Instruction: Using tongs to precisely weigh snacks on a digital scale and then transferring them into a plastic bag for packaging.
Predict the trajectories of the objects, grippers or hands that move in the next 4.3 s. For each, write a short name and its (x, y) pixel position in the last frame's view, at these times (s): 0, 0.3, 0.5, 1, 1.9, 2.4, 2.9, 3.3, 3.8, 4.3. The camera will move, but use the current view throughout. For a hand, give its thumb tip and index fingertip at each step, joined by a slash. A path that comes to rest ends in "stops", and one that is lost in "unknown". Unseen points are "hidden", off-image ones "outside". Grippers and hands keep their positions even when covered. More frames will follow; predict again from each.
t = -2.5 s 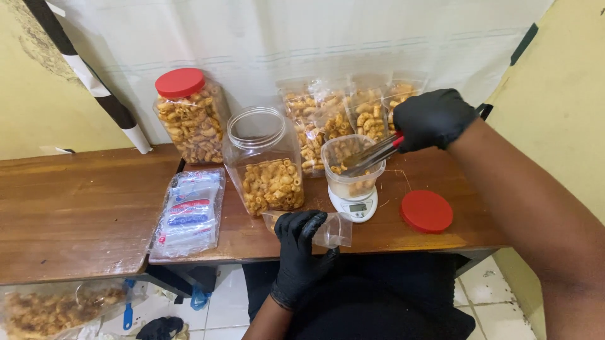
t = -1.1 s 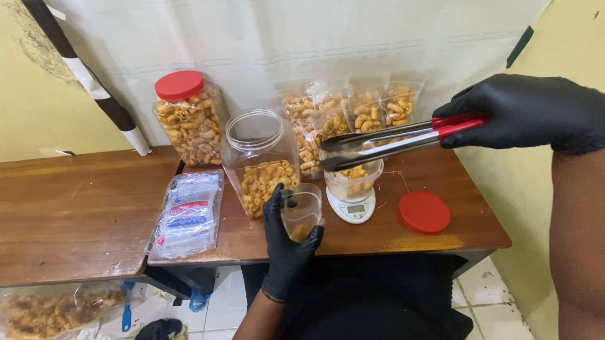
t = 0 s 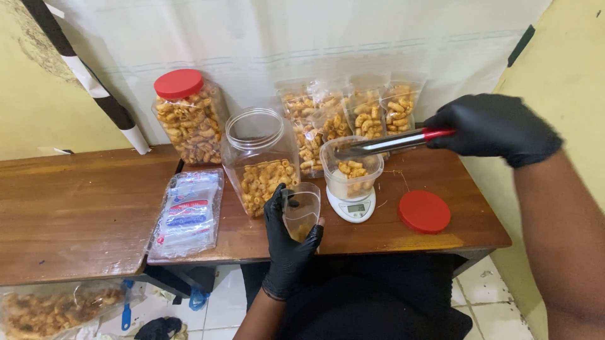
metal tongs with red handles: (397, 143) (404, 149) (391, 169) (393, 166) (386, 141) (385, 148) (404, 127) (389, 155) (402, 132) (373, 158)
clear plastic zip pouch: (302, 213) (312, 212) (315, 214) (316, 215) (305, 211) (305, 213) (307, 210) (312, 216) (306, 210) (306, 211)
left hand: (319, 218)/(282, 188) (331, 216)/(293, 183) (333, 216)/(296, 182) (335, 219)/(299, 185) (326, 218)/(286, 187) (332, 221)/(290, 190) (326, 218)/(288, 185) (330, 218)/(293, 185) (323, 218)/(285, 186) (333, 220)/(290, 188)
right hand: (432, 145)/(430, 136) (455, 153)/(440, 128) (440, 175)/(422, 148) (447, 174)/(428, 140) (413, 140)/(419, 125) (408, 143)/(414, 121) (459, 113)/(448, 113) (443, 144)/(424, 121) (436, 140)/(445, 130) (398, 155)/(394, 144)

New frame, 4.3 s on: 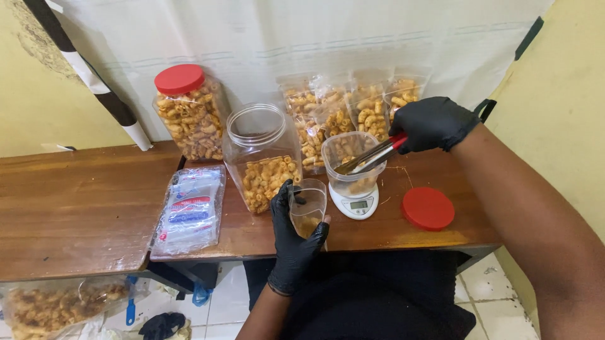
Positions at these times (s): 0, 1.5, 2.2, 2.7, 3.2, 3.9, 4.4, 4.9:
metal tongs with red handles: (375, 154) (389, 141) (381, 157) (402, 147) (393, 171) (397, 206) (409, 209) (400, 150)
right hand: (401, 151)/(397, 140) (425, 148)/(427, 135) (408, 159)/(422, 154) (447, 154)/(440, 136) (451, 181)/(433, 149) (453, 218)/(426, 174) (464, 233)/(440, 171) (429, 164)/(445, 150)

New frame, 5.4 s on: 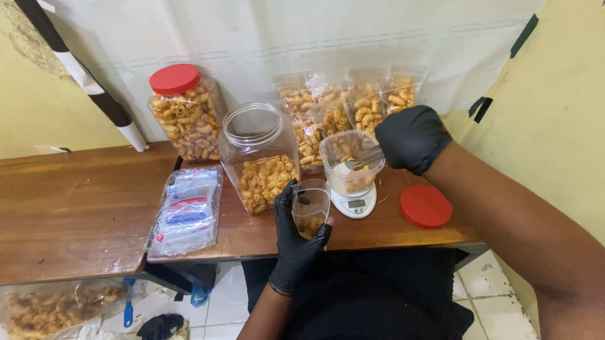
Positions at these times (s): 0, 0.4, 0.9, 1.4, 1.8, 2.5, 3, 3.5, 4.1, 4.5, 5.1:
metal tongs with red handles: (371, 156) (378, 154) (410, 168) (406, 171) (399, 139) (372, 152) (397, 129) (391, 151) (392, 131) (373, 146) (378, 132)
right hand: (385, 145)/(398, 138) (405, 156)/(422, 147) (465, 178)/(451, 145) (459, 185)/(447, 145) (436, 146)/(433, 127) (394, 147)/(395, 140) (451, 126)/(436, 107) (450, 152)/(420, 122) (431, 120)/(412, 103) (408, 113)/(397, 124) (437, 120)/(412, 91)

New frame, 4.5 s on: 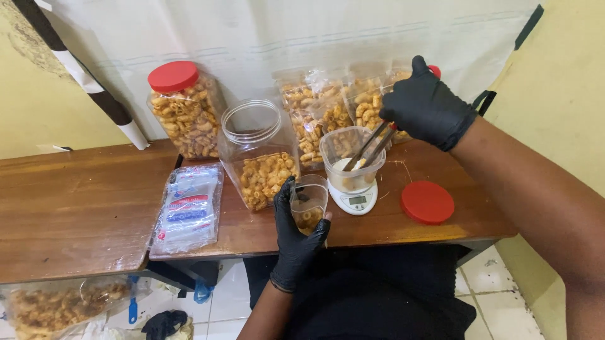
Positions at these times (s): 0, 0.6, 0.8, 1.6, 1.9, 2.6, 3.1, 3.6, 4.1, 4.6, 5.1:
metal tongs with red handles: (375, 143) (380, 128) (374, 144) (393, 152) (363, 188) (340, 199) (345, 182) (336, 191) (338, 193) (344, 189) (406, 134)
clear plastic zip pouch: (308, 205) (309, 206) (309, 205) (317, 211) (330, 218) (326, 214) (318, 208) (316, 209) (316, 212) (318, 212) (306, 203)
left hand: (328, 212)/(291, 180) (328, 209)/(291, 178) (329, 210)/(292, 178) (329, 215)/(288, 179) (306, 213)/(305, 197) (327, 243)/(314, 202) (321, 231)/(309, 201) (321, 231)/(300, 196) (321, 231)/(306, 198) (323, 232)/(305, 197) (319, 223)/(285, 189)
right hand: (410, 108)/(399, 120) (440, 115)/(414, 86) (434, 134)/(407, 103) (443, 148)/(427, 123) (415, 159)/(417, 179) (379, 155)/(377, 181) (398, 146)/(390, 170) (391, 151)/(380, 181) (384, 151)/(384, 177) (404, 153)/(391, 181) (465, 165)/(447, 104)

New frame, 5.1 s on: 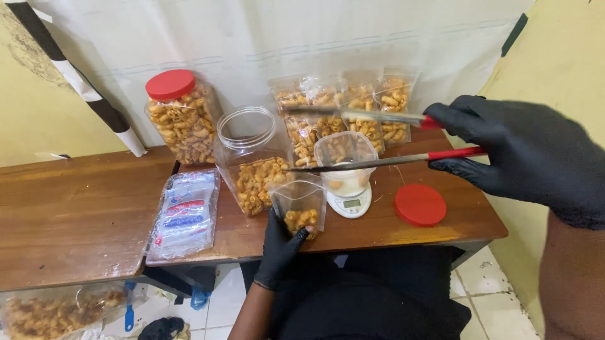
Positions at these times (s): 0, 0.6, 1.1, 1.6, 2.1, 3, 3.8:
metal tongs with red handles: (392, 139) (399, 127) (370, 148) (388, 122) (375, 137) (368, 136) (359, 140)
left hand: (312, 226)/(279, 193) (309, 222)/(284, 193) (307, 221)/(284, 193) (308, 222)/(287, 195) (309, 223)/(286, 194) (313, 224)/(291, 198) (312, 225)/(290, 200)
right hand: (449, 168)/(430, 110) (429, 137)/(430, 114) (397, 138)/(389, 127) (423, 116)/(417, 104) (419, 132)/(404, 108) (390, 117)/(384, 109) (373, 90)/(381, 112)

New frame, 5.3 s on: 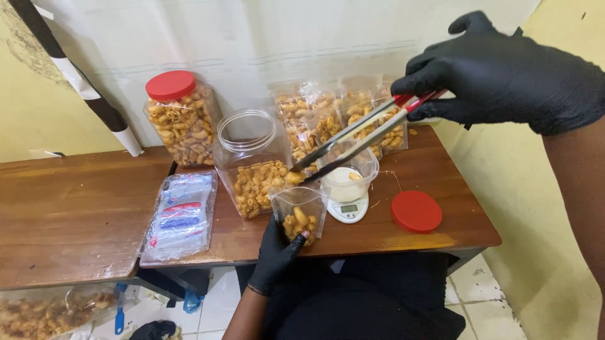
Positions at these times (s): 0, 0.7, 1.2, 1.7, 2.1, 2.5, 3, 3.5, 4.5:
metal tongs with red handles: (369, 129) (390, 115) (371, 162) (380, 132) (375, 142) (374, 150) (406, 169) (467, 176) (492, 171)
left hand: (308, 230)/(289, 201) (309, 231)/(291, 203) (314, 231)/(294, 208) (308, 232)/(293, 206) (309, 232)/(293, 206) (309, 233)/(293, 205) (295, 232)/(276, 202) (302, 215)/(296, 197) (302, 224)/(287, 198)
right hand: (415, 117)/(397, 94) (431, 115)/(423, 97) (387, 157)/(398, 137) (415, 129)/(423, 121) (418, 134)/(413, 119) (418, 151)/(408, 121) (446, 204)/(444, 163) (471, 212)/(460, 207) (490, 194)/(470, 187)

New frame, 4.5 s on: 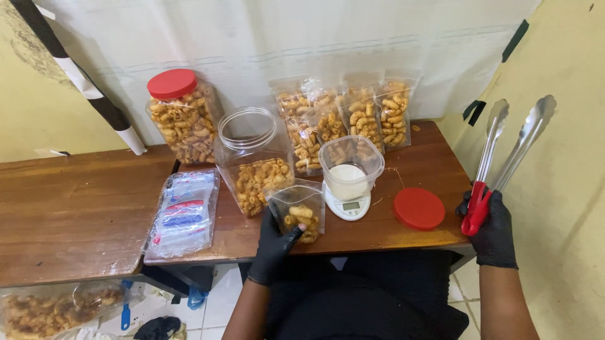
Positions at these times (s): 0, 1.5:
clear plastic zip pouch: (298, 212) (236, 213)
left hand: (305, 223)/(290, 196) (237, 233)/(224, 207)

